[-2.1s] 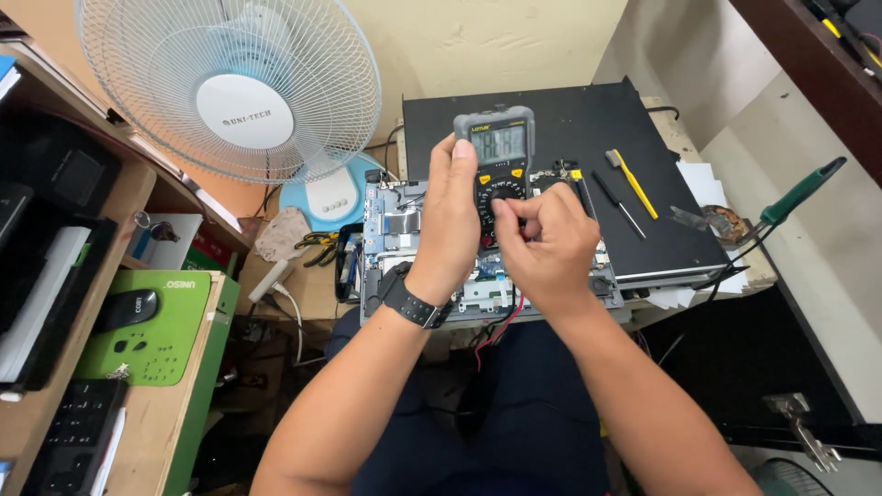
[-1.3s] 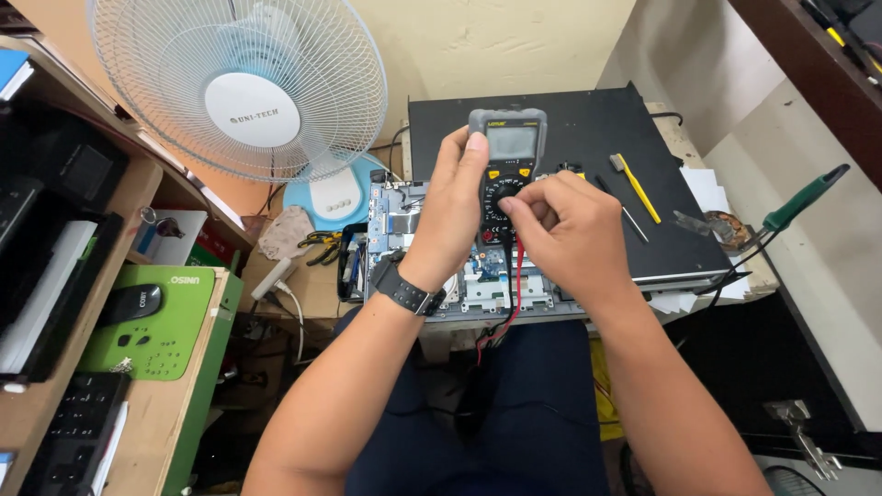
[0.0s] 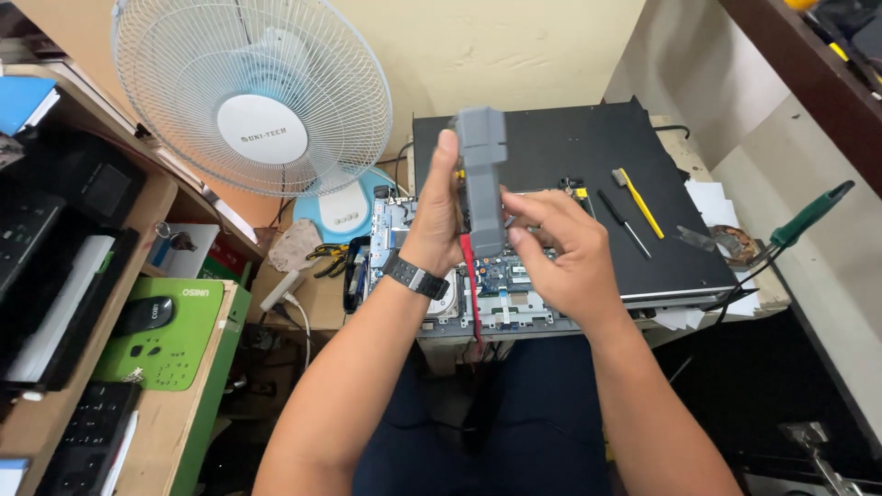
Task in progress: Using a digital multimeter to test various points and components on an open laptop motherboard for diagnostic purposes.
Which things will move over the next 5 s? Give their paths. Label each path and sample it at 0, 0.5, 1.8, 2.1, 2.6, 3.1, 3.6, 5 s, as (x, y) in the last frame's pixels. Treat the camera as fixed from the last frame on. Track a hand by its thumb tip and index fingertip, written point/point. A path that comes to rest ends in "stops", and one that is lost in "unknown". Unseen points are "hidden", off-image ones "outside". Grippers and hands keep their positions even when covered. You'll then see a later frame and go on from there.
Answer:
grey digital multimeter: (482, 182) (459, 191) (463, 94) (452, 108) (449, 127) stops
red multimeter probe: hidden hidden hidden hidden hidden hidden (454, 371) (490, 204)
left hand: (446, 135)/(500, 161) (424, 140)/(501, 156) (478, 71)/(447, 78) (472, 95)/(432, 81) (460, 125)/(432, 112) (476, 296)/(478, 293) (404, 224)/(418, 226) (498, 193)/(511, 198)
right hand: (518, 223)/(508, 194) (495, 242)/(479, 222) (511, 292)/(491, 266) (507, 419)/(479, 383) (507, 340)/(485, 303) (511, 252)/(497, 228) (485, 335)/(478, 321) (543, 202)/(530, 190)

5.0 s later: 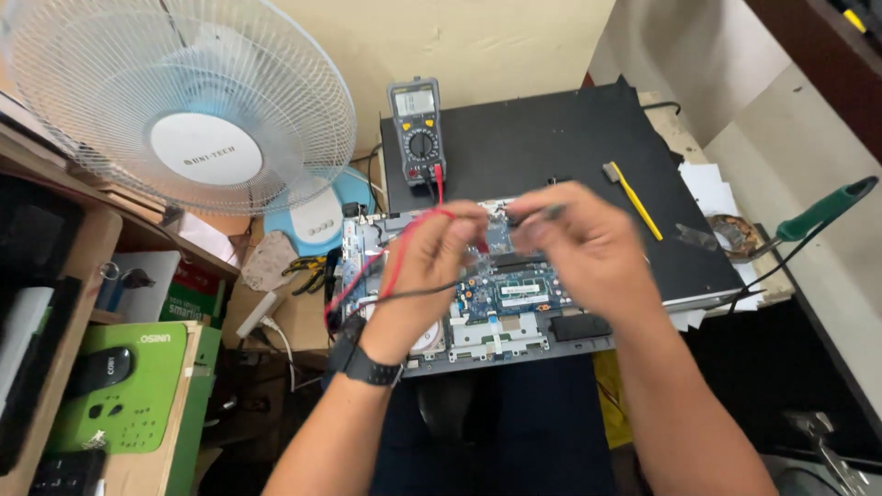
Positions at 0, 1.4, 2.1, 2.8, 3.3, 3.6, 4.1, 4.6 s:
red multimeter probe: (466, 231) (466, 225) (467, 225) (468, 225) (469, 225) (469, 225) (467, 223) (468, 210)

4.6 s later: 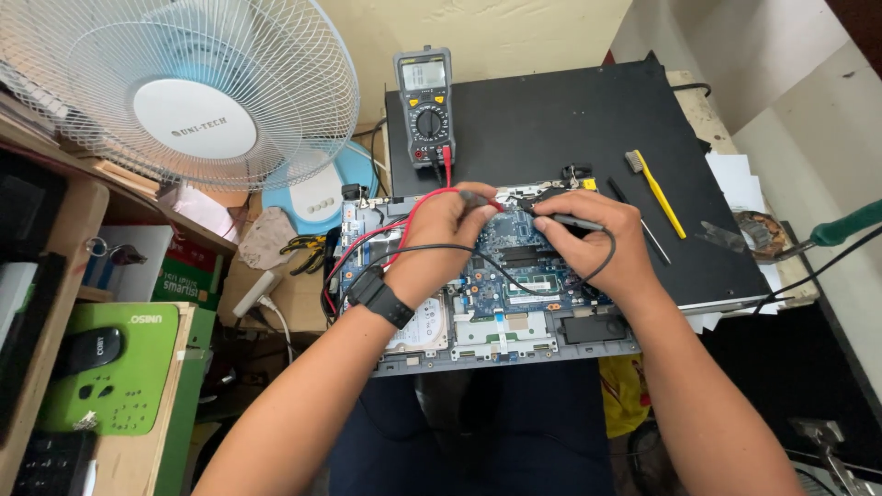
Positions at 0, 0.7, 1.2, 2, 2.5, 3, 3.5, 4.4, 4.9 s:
black multimeter probe: (571, 220) (562, 233) (555, 238) stops
right hand: (541, 216)/(534, 206) (538, 229)/(525, 220) (532, 231)/(517, 218) stops

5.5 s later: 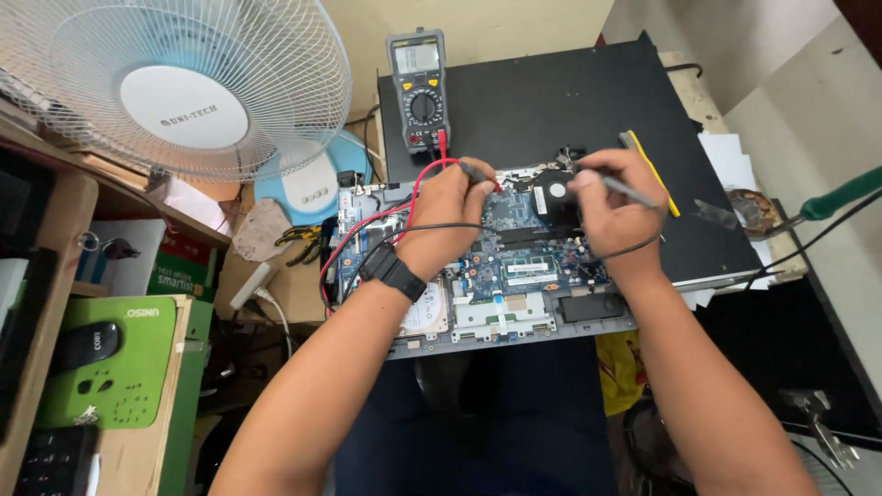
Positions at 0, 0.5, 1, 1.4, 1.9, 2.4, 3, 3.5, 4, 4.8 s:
black multimeter probe: (620, 187) (662, 216) (650, 215) (646, 218) (644, 217) (648, 216) (653, 215) (620, 175) (599, 170) (623, 189)
right hand: (584, 172)/(579, 166) (646, 191)/(644, 181) (633, 197)/(631, 185) (623, 197)/(621, 187) (621, 198)/(620, 188) unknown

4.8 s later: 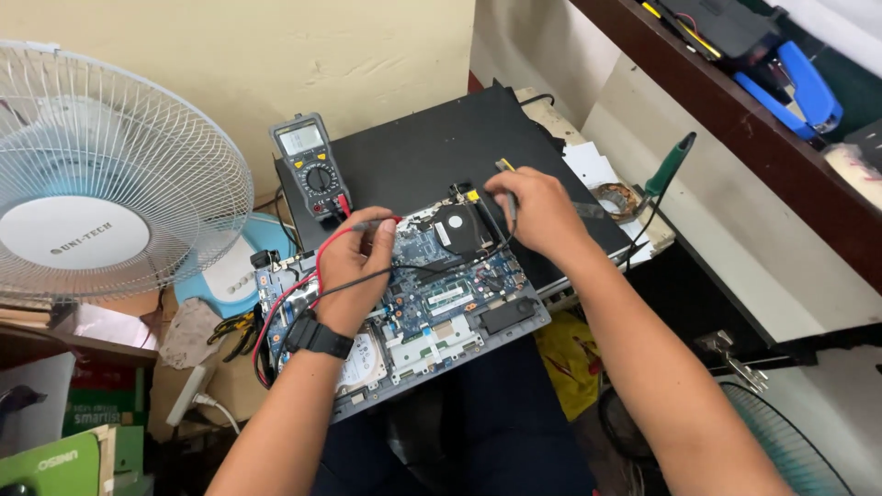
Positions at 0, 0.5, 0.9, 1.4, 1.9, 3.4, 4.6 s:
grey digital multimeter: (313, 168) (313, 168) (313, 168) (318, 175) (315, 172) (260, 387) (251, 451)
red multimeter probe: (372, 223) (341, 300) outside (215, 448) (219, 437) (246, 435) hidden
black multimeter probe: (510, 207) (407, 274) (239, 465) (214, 420) (222, 408) hidden hidden
yellow toothbrush: (506, 165) (506, 165) (506, 165) (506, 165) (506, 165) (506, 165) (526, 194)
left hand: (388, 223)/(393, 217) (363, 300)/(357, 261) (268, 422)/(274, 392) (202, 410)/(239, 389) (209, 399)/(244, 382) (226, 384)/(218, 364) (166, 458)/(208, 390)
right hand: (499, 199)/(485, 194) (405, 270)/(388, 263) (323, 374)/(326, 366) (331, 179)/(318, 177) (325, 186)/(327, 182) (268, 457)/(272, 352) (533, 205)/(534, 200)

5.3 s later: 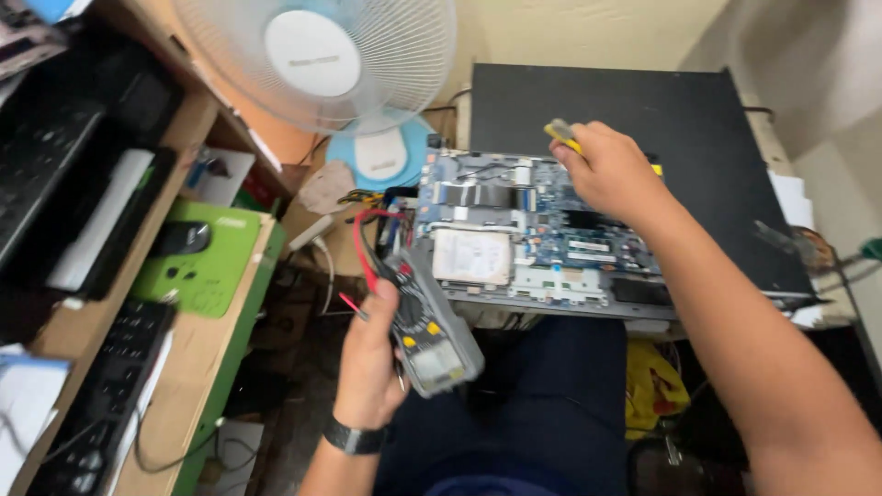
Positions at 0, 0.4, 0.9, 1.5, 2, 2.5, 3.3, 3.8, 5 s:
grey digital multimeter: (425, 325) (476, 350) (467, 303) (502, 132) (553, 100) (545, 101) (526, 119) (482, 207) (489, 191)
red multimeter probe: (361, 313) (411, 341) (400, 295) hidden hidden hidden hidden hidden hidden
open laptop with exposed motherboard: (544, 234) (541, 236) (544, 229) (610, 190) (611, 177) (611, 173) (619, 168) stops
yellow toothbrush: (568, 139) (532, 144) (556, 126) (711, 122) (711, 132) (703, 131) (728, 142) (749, 143) (766, 169)
black-handled screwdriver: hidden hidden hidden hidden hidden hidden hidden (716, 166) (741, 176)
left hand: (388, 284)/(405, 297) (451, 324)/(457, 311) (439, 265)/(451, 262) (506, 88)/(494, 116) (567, 53)/(544, 80) (553, 60)/(539, 83) (513, 69)/(518, 100) (497, 154)/(480, 173) (458, 215)/(438, 229)
right hand: (559, 150)/(563, 160) (534, 153)/(546, 156) (547, 143)/(564, 157) (673, 137)/(675, 146) (676, 146)/(678, 161) (674, 150)/(672, 161) (713, 157)/(711, 154) (741, 164)/(742, 151) (531, 211)/(543, 159)

